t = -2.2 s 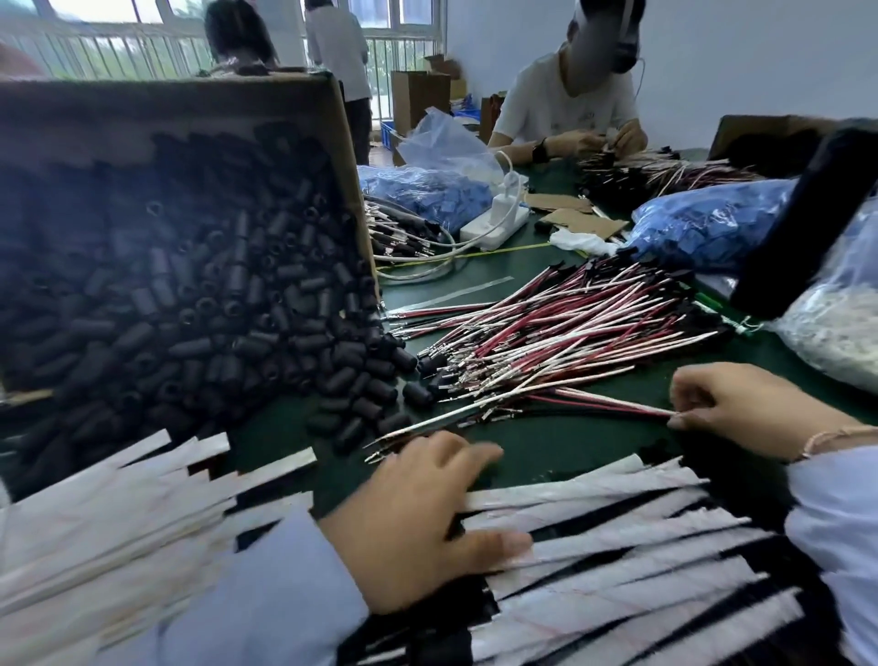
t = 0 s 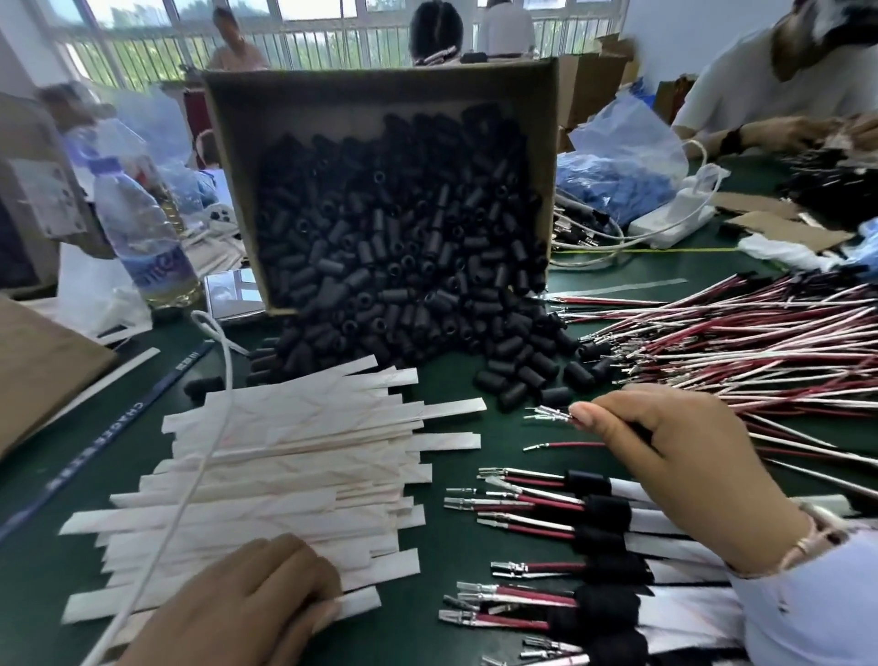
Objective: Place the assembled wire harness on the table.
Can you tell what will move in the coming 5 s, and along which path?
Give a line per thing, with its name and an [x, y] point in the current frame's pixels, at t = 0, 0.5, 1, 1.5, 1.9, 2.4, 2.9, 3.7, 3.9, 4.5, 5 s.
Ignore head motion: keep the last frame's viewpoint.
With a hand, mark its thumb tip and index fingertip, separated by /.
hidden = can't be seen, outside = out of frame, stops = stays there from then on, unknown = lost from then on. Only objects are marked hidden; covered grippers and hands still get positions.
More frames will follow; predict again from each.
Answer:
red, white and black wire harness: [557, 415] [628, 345] [635, 357] [622, 368] [618, 378] [614, 390] [607, 402] [595, 419] [595, 380] [625, 361] [646, 366]
flat white sleeve: hidden [573, 341] [593, 341] [598, 351] [595, 367] [598, 384] [687, 408] [859, 453] outside outside outside
black cylindrical terminal cap: hidden hidden hidden hidden hidden hidden hidden hidden hidden [593, 347] [611, 353]
right hand: [582, 407]/[578, 435] [662, 349]/[633, 334] [674, 360]/[643, 348] [657, 374]/[623, 365] [642, 388]/[612, 375] [627, 391]/[598, 361] [613, 447]/[632, 473] [578, 451]/[548, 397] [640, 370]/[610, 403] [661, 373]/[619, 356] [652, 381]/[638, 360]

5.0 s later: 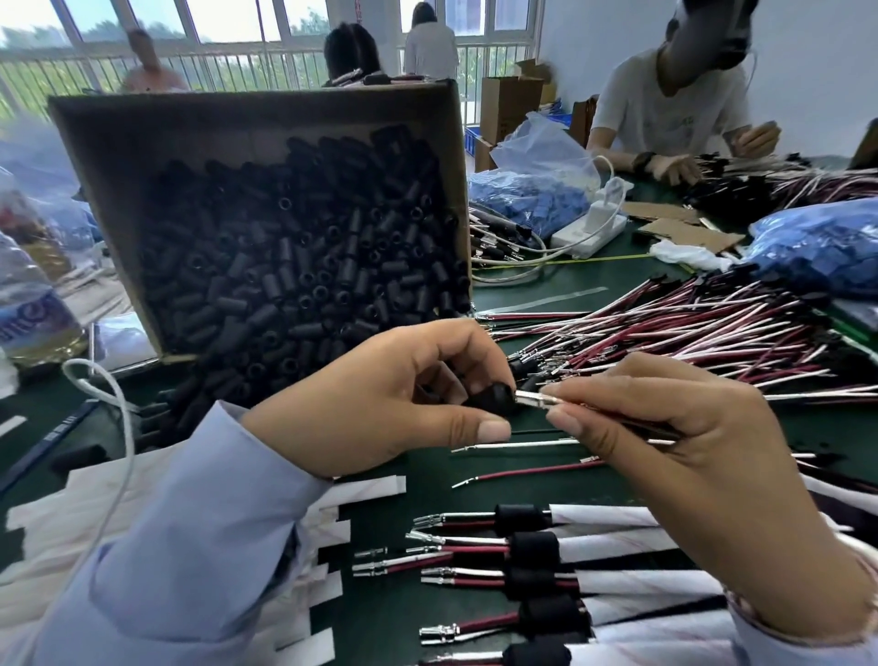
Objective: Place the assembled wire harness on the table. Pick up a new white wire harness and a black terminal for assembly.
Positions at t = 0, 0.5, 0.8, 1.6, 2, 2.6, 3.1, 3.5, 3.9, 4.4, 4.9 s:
red, white and black wire harness: [545, 401] [530, 411] [530, 417] [502, 472] hidden hidden hidden hidden hidden hidden hidden
flat white sleeve: [837, 494] [822, 505] [824, 513] [810, 510] [567, 502] stops
black cylindrical terminal cap: [494, 400] [493, 410] [506, 415] [572, 450] [507, 511] [497, 498] stops
red, white and black wire harness: [551, 456] [551, 456] [551, 456] [574, 460] [580, 461] [575, 449] [584, 445] [579, 438] [591, 480] [588, 516] [594, 581]
left hand: [518, 438]/[515, 393] [510, 441]/[513, 407] [519, 422]/[523, 420] [564, 431]/[518, 439] [520, 509]/[452, 509] [538, 468]/[527, 421] [527, 433]/[495, 459] [536, 444]/[533, 441] [554, 480]/[532, 505] [560, 506]/[510, 529] [538, 533]/[502, 531]
right hand: [551, 418]/[537, 394] [555, 417]/[526, 389] [547, 423]/[514, 417] [518, 456]/[529, 441] [572, 465]/[582, 442] [565, 489]/[586, 414] [602, 453]/[618, 456] [579, 453]/[615, 474] [580, 572]/[602, 498] [592, 594]/[603, 559] [610, 611]/[629, 539]

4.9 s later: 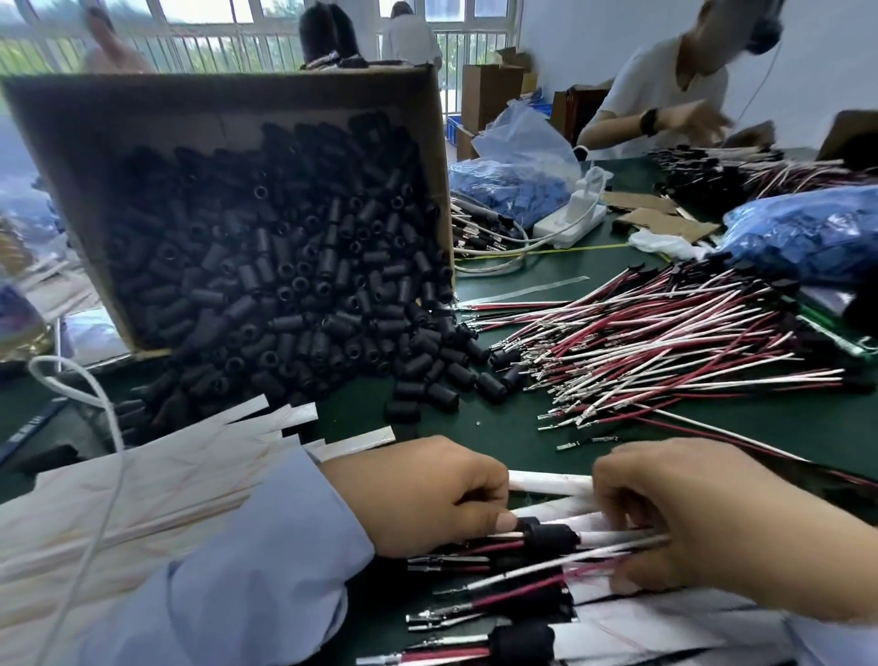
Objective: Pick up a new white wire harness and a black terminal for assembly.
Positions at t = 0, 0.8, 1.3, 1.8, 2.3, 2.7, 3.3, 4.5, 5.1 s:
red, white and black wire harness: [576, 563] [508, 425] [460, 415] [468, 419] [496, 376] [486, 390] [490, 408] [487, 415] [493, 419]
flat white sleeve: hidden hidden [262, 664] [283, 615] [432, 374] [435, 393] [444, 412] hidden hidden
left hand: [521, 519]/[486, 519] [504, 402]/[460, 459] outside [279, 633]/[289, 622] [431, 375]/[453, 370] [434, 388]/[461, 386] [447, 407]/[469, 417] unknown
right hand: [592, 591]/[610, 522] [511, 453]/[483, 442] [478, 415]/[470, 424] [484, 419]/[474, 432] [525, 385]/[500, 380] [515, 403]/[491, 383] [519, 417]/[495, 413] [514, 407]/[490, 395] [516, 417]/[491, 403]

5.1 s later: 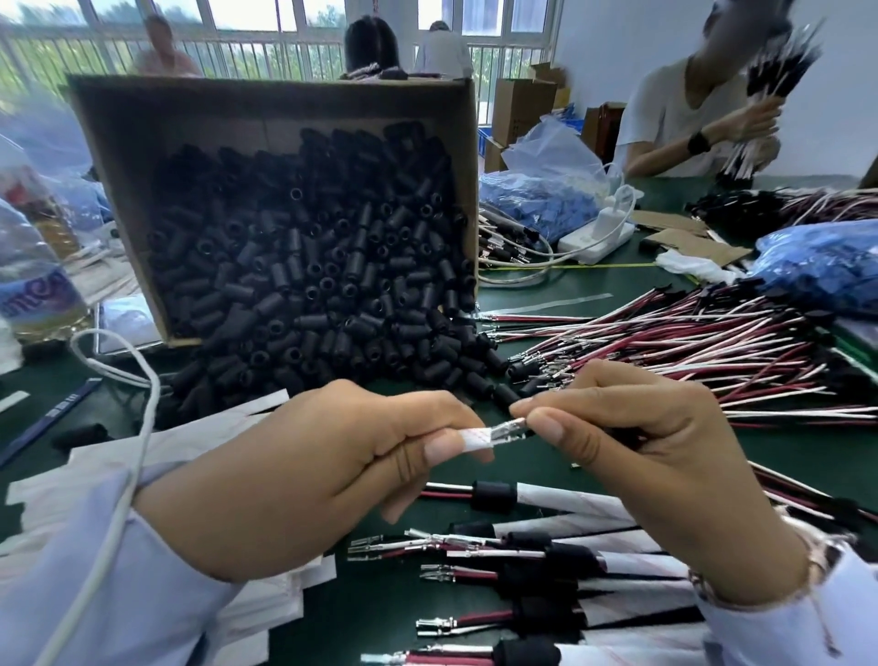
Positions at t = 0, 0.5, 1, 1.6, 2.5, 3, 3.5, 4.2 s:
red, white and black wire harness: [513, 430] [512, 396] [167, 448] [473, 427] [536, 404] [532, 427] [515, 452] [469, 475]
flat white sleeve: hidden [253, 387] [317, 446] [727, 511] [803, 498] [802, 486] [780, 471] [757, 523]
black cylindrical terminal cap: hidden hidden hidden hidden [479, 404] [479, 416] [466, 433] [499, 486]
right hand: [537, 430]/[512, 414] [573, 426]/[572, 449] [480, 522]/[444, 404] [469, 452]/[450, 410] [567, 417]/[536, 392] [560, 429]/[563, 433] [538, 450]/[506, 430] [504, 484]/[505, 435]

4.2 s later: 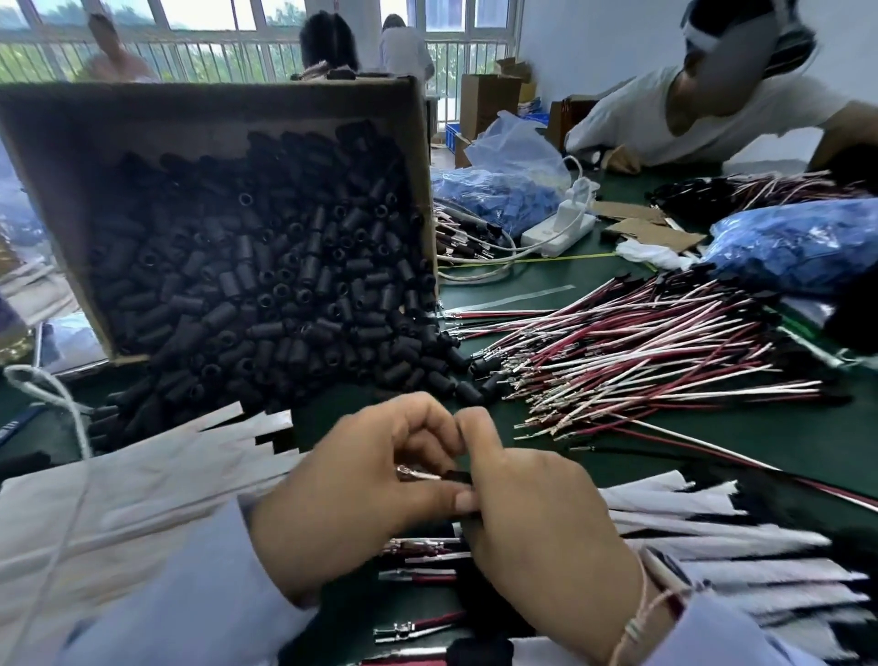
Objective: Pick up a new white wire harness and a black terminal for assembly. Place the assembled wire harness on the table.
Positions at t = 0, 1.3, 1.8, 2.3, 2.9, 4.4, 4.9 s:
red, white and black wire harness: [425, 475] [396, 492] stops
flat white sleeve: [686, 504] [547, 501] stops
red, white and black wire harness: hidden hidden hidden [487, 376] [493, 392] [473, 419] [469, 423]
flat white sleeve: hidden hidden hidden [444, 365] [454, 385] [442, 414] [432, 439]

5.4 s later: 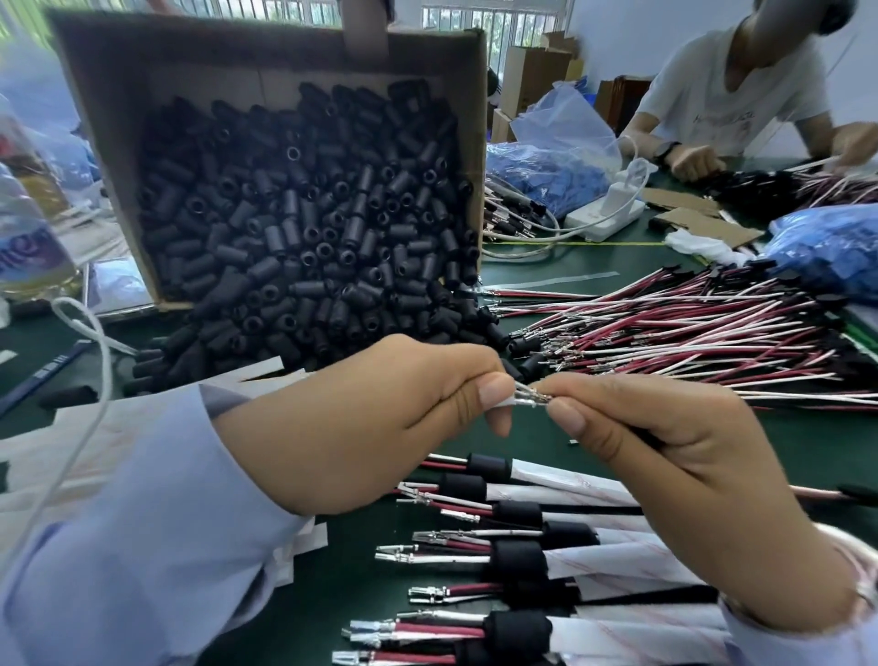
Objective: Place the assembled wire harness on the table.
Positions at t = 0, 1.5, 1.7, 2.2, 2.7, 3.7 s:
red, white and black wire harness: [535, 398] [462, 365] [478, 447] [517, 393] [573, 348] [552, 380]
flat white sleeve: [505, 398] [627, 392] [764, 496] [800, 484] [874, 494] [876, 496]
black cylindrical terminal cap: hidden hidden hidden hidden [529, 351] [523, 369]
left hand: [521, 370]/[514, 425] [463, 360]/[441, 401] [497, 413]/[468, 458] [459, 369]/[478, 356] [518, 364]/[533, 346] [537, 369]/[534, 376]
right hand: [551, 419]/[511, 401] [726, 421]/[693, 365] [481, 473]/[450, 421] [527, 387]/[508, 385] [603, 355]/[578, 332] [569, 386]/[540, 372]

